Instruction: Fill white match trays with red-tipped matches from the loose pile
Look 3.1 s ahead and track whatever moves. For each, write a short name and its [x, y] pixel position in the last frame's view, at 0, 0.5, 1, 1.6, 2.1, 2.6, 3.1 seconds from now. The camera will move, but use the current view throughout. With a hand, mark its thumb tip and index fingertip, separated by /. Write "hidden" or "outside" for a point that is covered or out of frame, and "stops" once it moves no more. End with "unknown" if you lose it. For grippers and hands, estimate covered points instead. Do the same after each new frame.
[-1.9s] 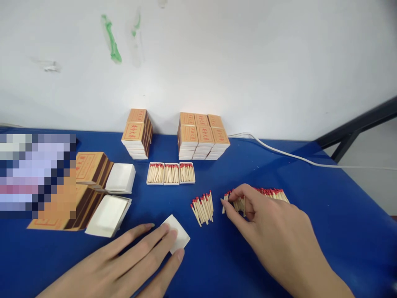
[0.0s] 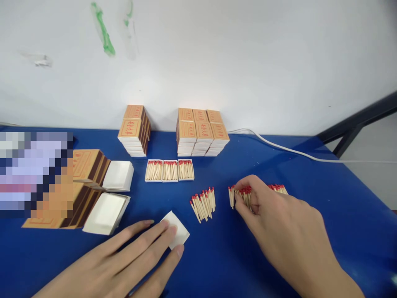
right hand: [242, 192]/[243, 199] [246, 191]/[244, 198] [246, 192]/[245, 198] [240, 192]/[243, 196] [238, 192]/[241, 198] [231, 192]/[238, 199] [229, 193]/[237, 198]

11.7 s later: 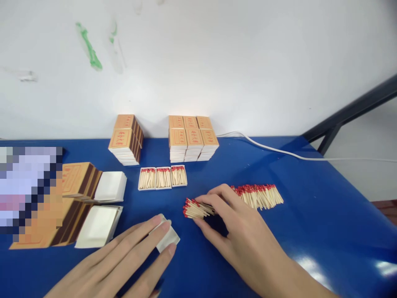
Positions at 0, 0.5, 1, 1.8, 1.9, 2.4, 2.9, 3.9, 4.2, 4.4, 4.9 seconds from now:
white match tray: hidden hidden hidden [176, 257] [177, 257] [176, 258] [175, 262] [184, 273] [182, 269] stops
bunch of red-tipped matches: [198, 209] [196, 225] stops
small bunch of red-tipped matches: hidden hidden hidden [175, 261] [176, 262] [174, 260] [175, 262] [182, 275] [179, 273] stops
right hand: [200, 214]/[195, 205] [200, 232]/[193, 220] [203, 220]/[201, 227] [195, 252]/[183, 265] [193, 253]/[181, 262] [194, 249]/[186, 264] [184, 264]/[173, 260] [198, 251]/[182, 260] [190, 262]/[185, 267] [187, 262]/[182, 267] [188, 261]/[184, 274]

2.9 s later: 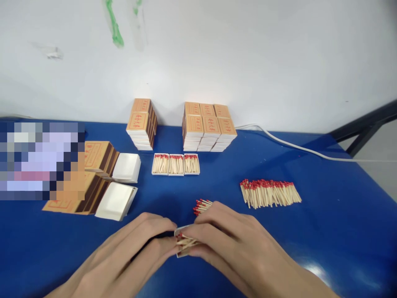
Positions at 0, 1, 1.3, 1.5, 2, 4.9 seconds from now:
white match tray: [188, 241] [195, 252] [194, 249] [193, 248] [193, 247] [182, 240]
small bunch of red-tipped matches: [187, 242] [194, 253] [192, 251] [191, 251] [192, 249] [182, 240]
left hand: [153, 257]/[189, 242] [185, 265]/[190, 249] [179, 261]/[191, 242] [178, 259]/[188, 241] [179, 257]/[187, 241] unknown
right hand: [195, 245]/[184, 240] [210, 235]/[194, 241] [202, 243]/[197, 247] [199, 243]/[194, 247] [200, 243]/[196, 253] [216, 214]/[211, 201]

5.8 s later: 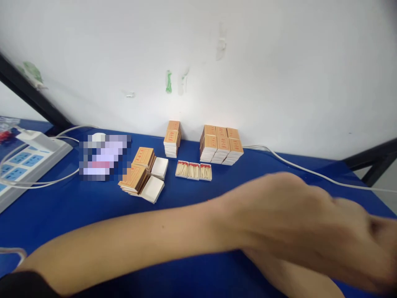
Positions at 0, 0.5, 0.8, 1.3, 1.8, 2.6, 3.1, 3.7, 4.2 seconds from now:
bunch of red-tipped matches: [215, 210] [214, 210] [214, 211] [218, 203] [196, 220] [198, 222] [198, 219] [200, 220] [197, 221]

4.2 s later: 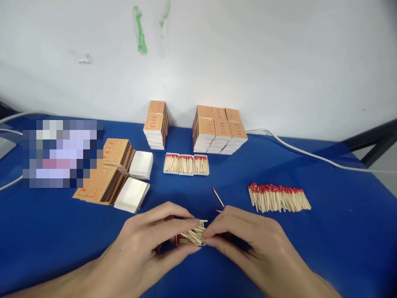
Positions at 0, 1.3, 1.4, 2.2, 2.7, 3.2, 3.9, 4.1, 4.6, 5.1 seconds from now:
white match tray: [191, 233] [192, 244] [192, 245] [194, 245] [194, 246] [195, 246] [194, 243] [194, 243] [194, 243] [194, 246]
bunch of red-tipped matches: [193, 234] [192, 243] [192, 244] [193, 245] [194, 245] [194, 245] [193, 243] [194, 242] [194, 242] [194, 246]
left hand: [193, 239]/[210, 228] [195, 255]/[200, 230] [189, 248]/[194, 225] [186, 250]/[199, 222] [187, 251]/[200, 225] [186, 250]/[199, 225] [185, 248]/[198, 221] [185, 248]/[197, 221] [186, 246]/[198, 219] [185, 249]/[200, 223]
right hand: [206, 237]/[204, 241] [207, 239]/[205, 244] [208, 237]/[206, 244] [204, 235]/[206, 238] [205, 237]/[195, 227] [208, 245]/[195, 224] [206, 233]/[212, 244] [209, 230]/[212, 241] [213, 232]/[207, 235] [206, 242]/[206, 247]

